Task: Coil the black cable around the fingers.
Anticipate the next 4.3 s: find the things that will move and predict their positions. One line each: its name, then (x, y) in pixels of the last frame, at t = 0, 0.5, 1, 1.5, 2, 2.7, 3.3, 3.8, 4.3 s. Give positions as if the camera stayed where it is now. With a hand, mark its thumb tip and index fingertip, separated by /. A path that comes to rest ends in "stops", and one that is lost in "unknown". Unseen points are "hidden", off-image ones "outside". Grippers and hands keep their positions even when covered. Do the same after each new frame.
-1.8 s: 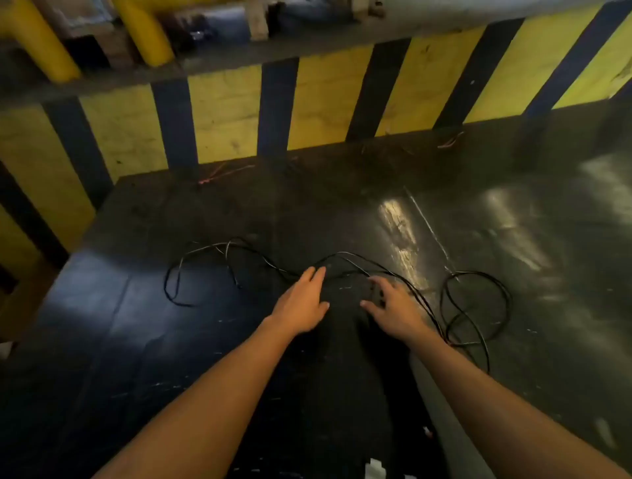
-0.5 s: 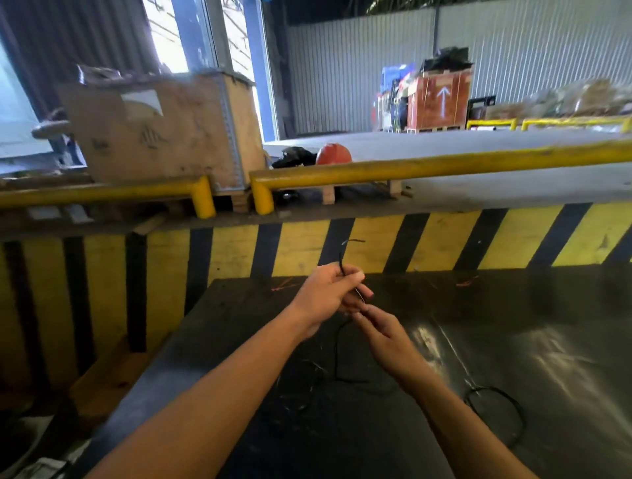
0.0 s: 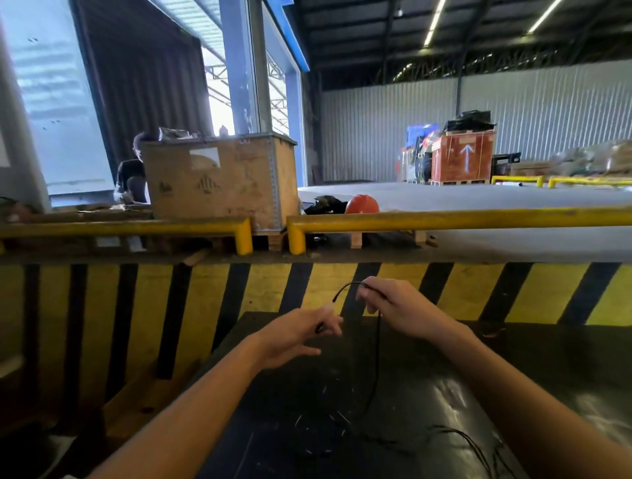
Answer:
black cable: (377, 346) (336, 316) (359, 293) (319, 319) (333, 309) (327, 299) (308, 251) (339, 291) (316, 314)
left hand: (337, 306)/(344, 335) (310, 229)/(333, 217) (351, 309)/(371, 313) (329, 225)/(348, 212) (340, 292)/(367, 299) (326, 292)/(334, 300) (304, 214)/(325, 201) (339, 244)/(387, 244) (329, 298)/(346, 304)
right hand: (360, 291)/(356, 302) (343, 352)/(345, 368) (389, 249)/(395, 256) (320, 362)/(318, 374) (394, 251)/(391, 257) (403, 248)/(391, 259) (314, 359)/(313, 370) (391, 264)/(381, 277) (386, 291)/(384, 304)

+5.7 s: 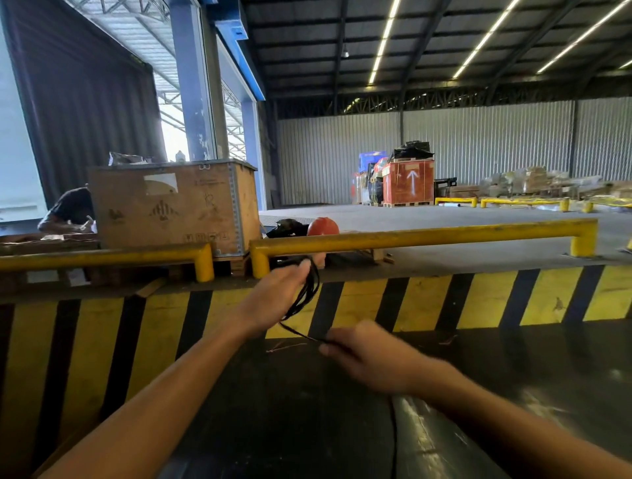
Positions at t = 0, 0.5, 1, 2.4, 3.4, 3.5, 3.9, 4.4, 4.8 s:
black cable: (305, 291) (313, 319) (311, 346) (329, 303) (322, 338) (317, 337) (320, 324) (322, 340) (329, 336)
left hand: (307, 259)/(328, 249) (312, 272)/(352, 275) (340, 312)/(343, 319) (322, 259)/(362, 264) (337, 298)/(321, 332) (334, 289)/(313, 323) (331, 274)/(315, 310) (345, 291)/(324, 324) (340, 281)/(328, 324)
right hand: (317, 347)/(316, 356) (354, 300)/(353, 314) (343, 319)/(350, 322) (338, 350)/(336, 354) (345, 300)/(335, 309) (344, 305)/(336, 311) (333, 314)/(350, 293) (340, 316)/(362, 261) (339, 326)/(333, 331)

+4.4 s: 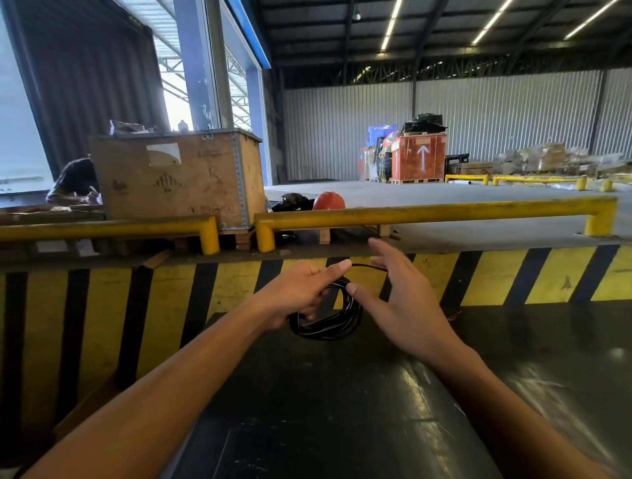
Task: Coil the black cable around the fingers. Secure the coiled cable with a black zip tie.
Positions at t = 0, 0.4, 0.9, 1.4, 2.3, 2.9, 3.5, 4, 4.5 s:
black cable: (326, 310) (333, 307) (350, 366) outside outside outside outside outside outside
black strap tie with white label: hidden hidden outside outside outside (416, 478) (412, 457) (408, 450) (401, 414)
left hand: (350, 261)/(328, 294) (345, 251)/(332, 294) (364, 304)/(356, 330) outside outside outside (423, 477)/(410, 472) (408, 458)/(401, 476) (382, 429)/(384, 449)
right hand: (345, 286)/(369, 231) (344, 297)/(337, 302) (357, 339)/(355, 354) outside outside (411, 470)/outside (410, 451)/(405, 464) (413, 439)/(410, 457) (427, 398)/(419, 403)

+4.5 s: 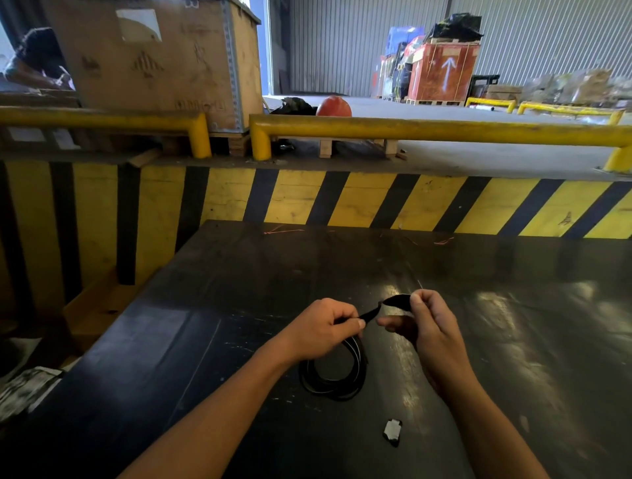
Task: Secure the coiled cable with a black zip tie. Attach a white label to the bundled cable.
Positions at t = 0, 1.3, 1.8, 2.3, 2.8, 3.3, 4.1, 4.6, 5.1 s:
black cable: (334, 367) (334, 344) (341, 349) (344, 352) (342, 346) (361, 352) (362, 455) outside (304, 471)
black strap tie with white label: (383, 305) (361, 308) (359, 313) (362, 314) (348, 300) (363, 306) (366, 417) (299, 455) (296, 433)
black strap tie with white label: (392, 431) (392, 431) (392, 431) (392, 431) (392, 431) (392, 431) (391, 433) (390, 435) (352, 441)
left hand: (362, 320)/(362, 336) (349, 293)/(345, 307) (354, 297)/(361, 311) (361, 296)/(365, 318) (342, 288)/(350, 307) (354, 296)/(360, 315) (358, 468)/(356, 440) outside/(296, 465) (311, 463)/(296, 439)
right hand: (411, 297)/(402, 301) (356, 310)/(357, 310) (365, 301)/(359, 301) (368, 302)/(368, 300) (342, 338)/(336, 323) (368, 311)/(361, 307) (372, 408)/(380, 405) (389, 449)/(389, 424) (352, 445)/(347, 432)

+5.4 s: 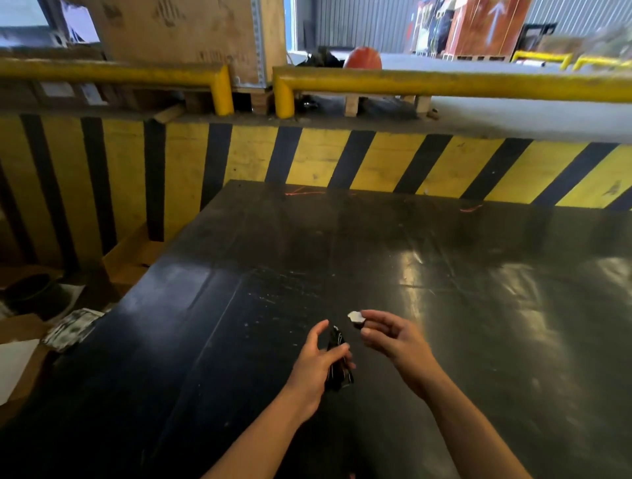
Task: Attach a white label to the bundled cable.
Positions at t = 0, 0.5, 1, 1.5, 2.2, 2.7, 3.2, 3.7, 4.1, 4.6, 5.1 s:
black cable: (339, 359) (351, 311) (339, 266) (347, 262) (322, 243) (326, 237) (325, 236) (335, 245) (362, 239) (366, 246) (389, 274)
black strap tie with white label: (357, 319) (364, 268) (363, 225) (371, 225) (374, 211) (364, 221) (377, 225) (381, 237) (398, 246) (379, 252) (379, 264)
left hand: (348, 346)/(332, 321) (361, 287)/(370, 283) (353, 235)/(365, 236) (367, 238)/(376, 245) (342, 212)/(351, 221) (346, 206)/(356, 219) (343, 200)/(344, 211) (358, 193)/(355, 208) (345, 240)/(344, 223) (358, 239)/(349, 225) (381, 267)/(373, 252)
right hand: (361, 333)/(358, 315) (366, 276)/(363, 268) (368, 230)/(362, 229) (371, 224)/(367, 239) (400, 213)/(393, 199) (361, 233)/(361, 213) (375, 223)/(363, 226) (360, 235)/(363, 242) (388, 233)/(386, 243) (377, 249)/(377, 252) (388, 261)/(377, 265)

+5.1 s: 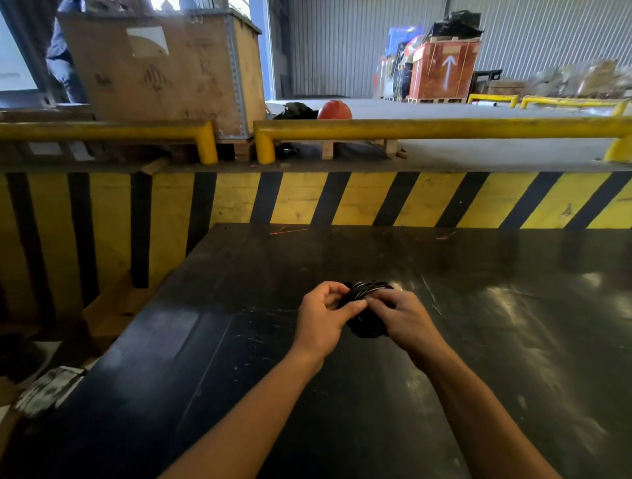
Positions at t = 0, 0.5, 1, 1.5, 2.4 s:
black cable: (367, 309) (398, 319) (399, 376) (391, 414) (366, 381)
black strap tie with white label: (355, 301) (383, 299) (402, 366) (392, 388) (386, 377)
left hand: (360, 304)/(351, 290) (393, 315)/(384, 285) (396, 377)/(394, 324) (389, 403)/(378, 347) (359, 375)/(342, 362)
right hand: (366, 297)/(355, 302) (405, 309)/(416, 319) (410, 375)/(410, 377) (388, 381)/(392, 378) (382, 391)/(384, 390)

